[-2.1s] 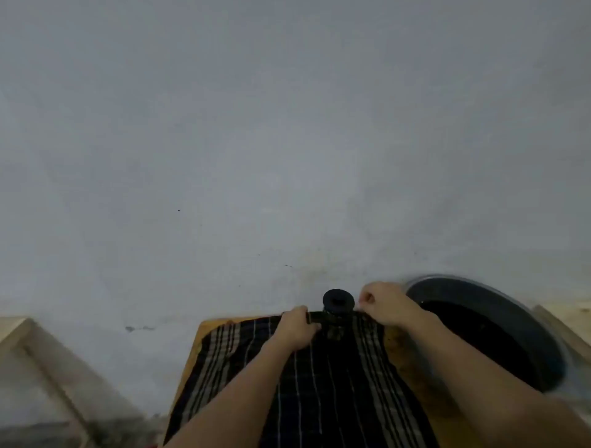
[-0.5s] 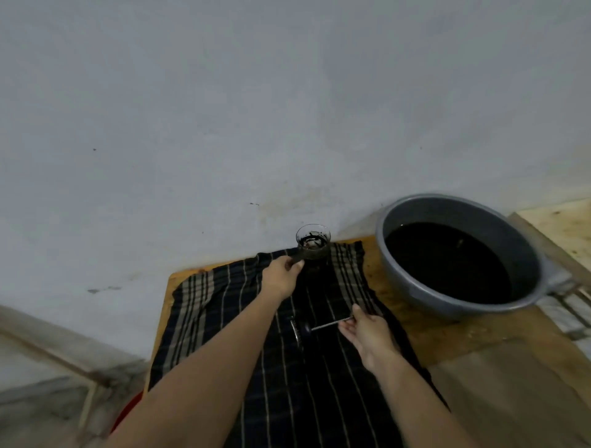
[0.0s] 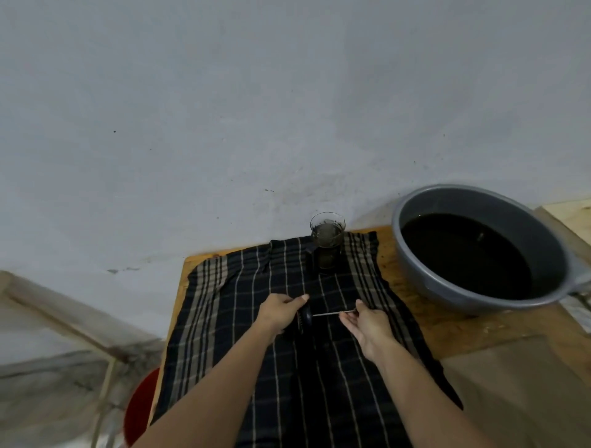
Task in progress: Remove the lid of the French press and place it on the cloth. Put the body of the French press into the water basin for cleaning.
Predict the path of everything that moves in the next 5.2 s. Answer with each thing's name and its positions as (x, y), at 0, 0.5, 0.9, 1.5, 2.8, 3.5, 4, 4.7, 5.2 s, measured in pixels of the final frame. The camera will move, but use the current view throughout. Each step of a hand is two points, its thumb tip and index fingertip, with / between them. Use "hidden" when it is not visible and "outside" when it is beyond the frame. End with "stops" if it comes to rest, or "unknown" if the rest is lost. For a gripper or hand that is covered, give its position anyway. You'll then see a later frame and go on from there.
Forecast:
French press lid with plunger rod: (317, 316) (322, 315) (313, 299) stops
glass French press body with black frame: (327, 243) (327, 243) (328, 237) (328, 252) (467, 239) (443, 247) (446, 253) (447, 250) (448, 256)
left hand: (306, 292)/(300, 307) (303, 285)/(297, 302) (318, 212)/(316, 216) (321, 225)/(322, 238) (447, 228)/(438, 249) (431, 238)/(409, 243) (432, 233)/(426, 254) (443, 228)/(414, 240) (440, 235)/(427, 249)
right hand: (355, 304)/(350, 307) (351, 284)/(354, 290) (307, 261)/(308, 252) (310, 257)/(309, 257) (481, 241)/(477, 244) (455, 238)/(459, 250) (464, 236)/(460, 246) (460, 240)/(461, 253) (458, 248)/(457, 253)

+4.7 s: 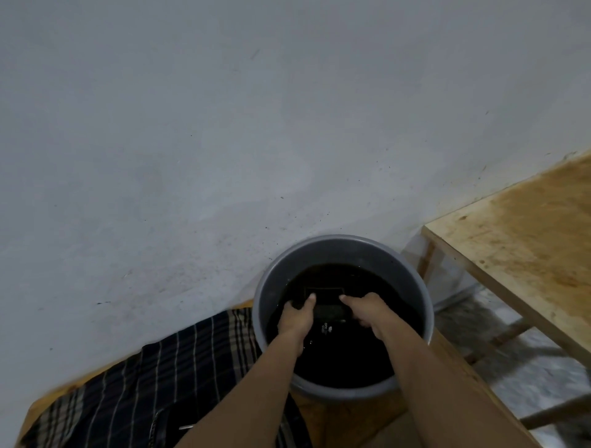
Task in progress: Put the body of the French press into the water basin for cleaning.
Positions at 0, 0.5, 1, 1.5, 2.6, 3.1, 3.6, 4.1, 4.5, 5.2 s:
glass French press body with black frame: (328, 312) (327, 322) (330, 304) (322, 305) (337, 322) (332, 299) (327, 313) (334, 314) (333, 313) (341, 308)
left hand: (314, 292)/(299, 305) (312, 301)/(309, 316) (332, 290)/(305, 276) (309, 285)/(307, 309) (337, 310)/(317, 325) (328, 279)/(302, 268) (314, 293)/(311, 314) (327, 298)/(312, 309) (321, 304)/(318, 316) (335, 286)/(316, 292)
right hand: (337, 298)/(346, 308) (335, 310)/(339, 311) (347, 295)/(344, 305) (336, 294)/(338, 299) (345, 301)/(351, 306) (344, 296)/(341, 302) (343, 291)/(342, 303) (349, 288)/(349, 302) (349, 286)/(346, 299) (364, 300)/(357, 304)

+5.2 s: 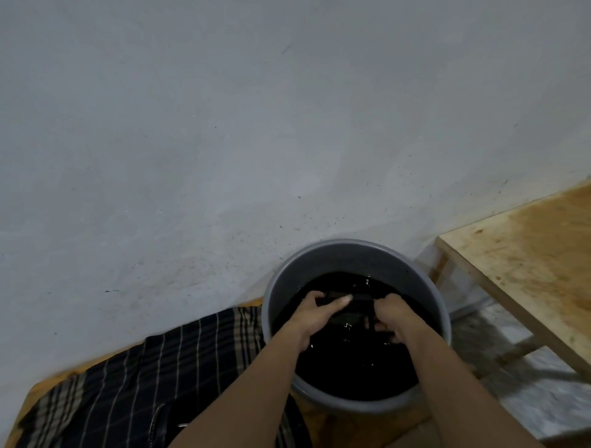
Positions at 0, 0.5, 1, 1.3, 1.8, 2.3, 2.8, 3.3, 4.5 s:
glass French press body with black frame: (351, 315) (338, 322) (342, 317) (339, 282) (344, 260) (339, 281) (331, 280) (325, 288) (179, 352)
left hand: (348, 292)/(326, 296) (333, 306)/(312, 306) (351, 304)/(319, 289) (349, 288)/(328, 254) (352, 258)/(333, 224) (340, 279)/(320, 247) (332, 279)/(313, 246) (326, 291)/(307, 257) (154, 341)/(164, 330)
right hand: (376, 308)/(368, 312) (349, 305)/(352, 315) (358, 307)/(358, 314) (358, 291)/(350, 299) (356, 262)/(341, 267) (347, 278)/(334, 287) (340, 281)/(341, 279) (335, 285)/(336, 282) (143, 373)/(179, 299)

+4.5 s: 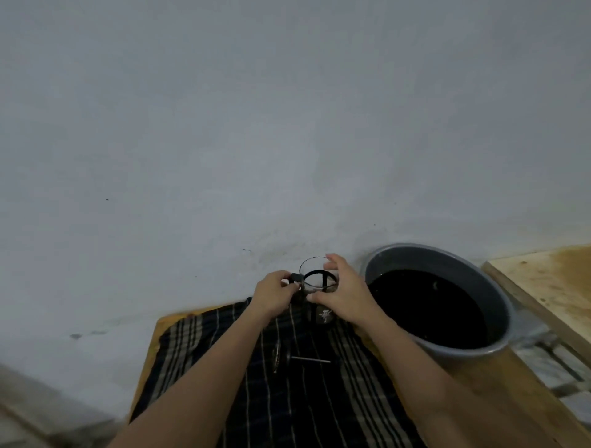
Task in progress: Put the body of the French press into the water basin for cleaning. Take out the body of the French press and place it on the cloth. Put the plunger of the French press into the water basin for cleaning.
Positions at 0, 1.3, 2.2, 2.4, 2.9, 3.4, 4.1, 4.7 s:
French press lid with plunger rod: (297, 358) (298, 357) (364, 312) (409, 288) (421, 313) (414, 319) stops
glass French press body with black frame: (319, 291) (302, 295) stops
left hand: (298, 282)/(298, 279) (291, 339)/(282, 342) (356, 290)/(351, 304) (405, 270)/(391, 278) (423, 297)/(397, 304) (399, 308)/(388, 312) (401, 306)/(391, 310) (394, 307)/(389, 312)
right hand: (306, 295)/(324, 254) (322, 365)/(320, 353) (397, 332)/(392, 330) (431, 306)/(431, 310) (429, 325)/(425, 331) (425, 325)/(427, 325) (420, 330)/(424, 337) (417, 325)/(420, 332)

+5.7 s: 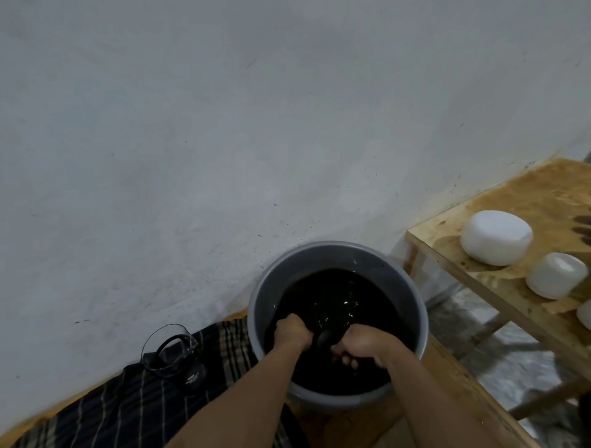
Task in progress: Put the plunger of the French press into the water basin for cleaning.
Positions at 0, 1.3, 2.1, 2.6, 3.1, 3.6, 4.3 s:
French press lid with plunger rod: (324, 341) (325, 329) (328, 331) (330, 338) (325, 334) (331, 335) (320, 286)
left hand: (311, 330)/(303, 335) (312, 321)/(311, 325) (313, 319)/(311, 322) (319, 331)/(309, 335) (318, 334)/(308, 339) (316, 337)/(311, 336) (307, 282)/(308, 263)
right hand: (332, 349)/(333, 360) (338, 337)/(339, 339) (338, 344)/(338, 348) (341, 343)/(341, 340) (349, 330)/(346, 319) (348, 336)/(347, 332) (321, 301)/(320, 305)

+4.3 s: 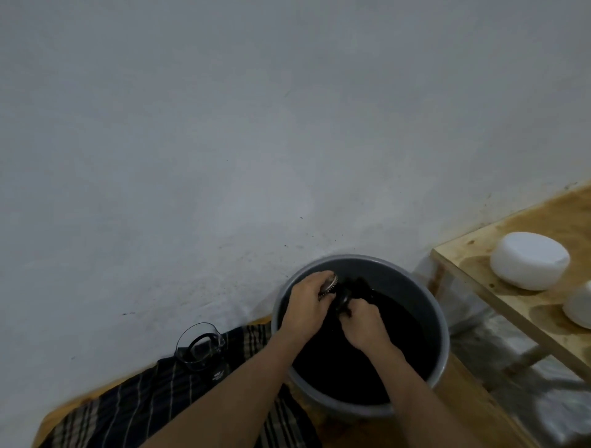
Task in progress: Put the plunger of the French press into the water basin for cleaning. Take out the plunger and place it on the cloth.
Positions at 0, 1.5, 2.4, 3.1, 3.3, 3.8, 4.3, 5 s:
French press lid with plunger rod: (341, 297) (339, 321) outside outside outside outside stops
glass French press body with black frame: (204, 353) (204, 353) (204, 353) (204, 353) (204, 353) (204, 353) (210, 356) (226, 415)
left hand: (328, 293)/(330, 274) (330, 318)/(334, 311) outside outside outside (179, 400)/(173, 382) (174, 355)/(181, 341) (204, 389)/(214, 378)
right hand: (341, 312)/(340, 316) (355, 328)/(349, 320) outside outside outside outside (218, 386)/(235, 358) outside/(226, 414)

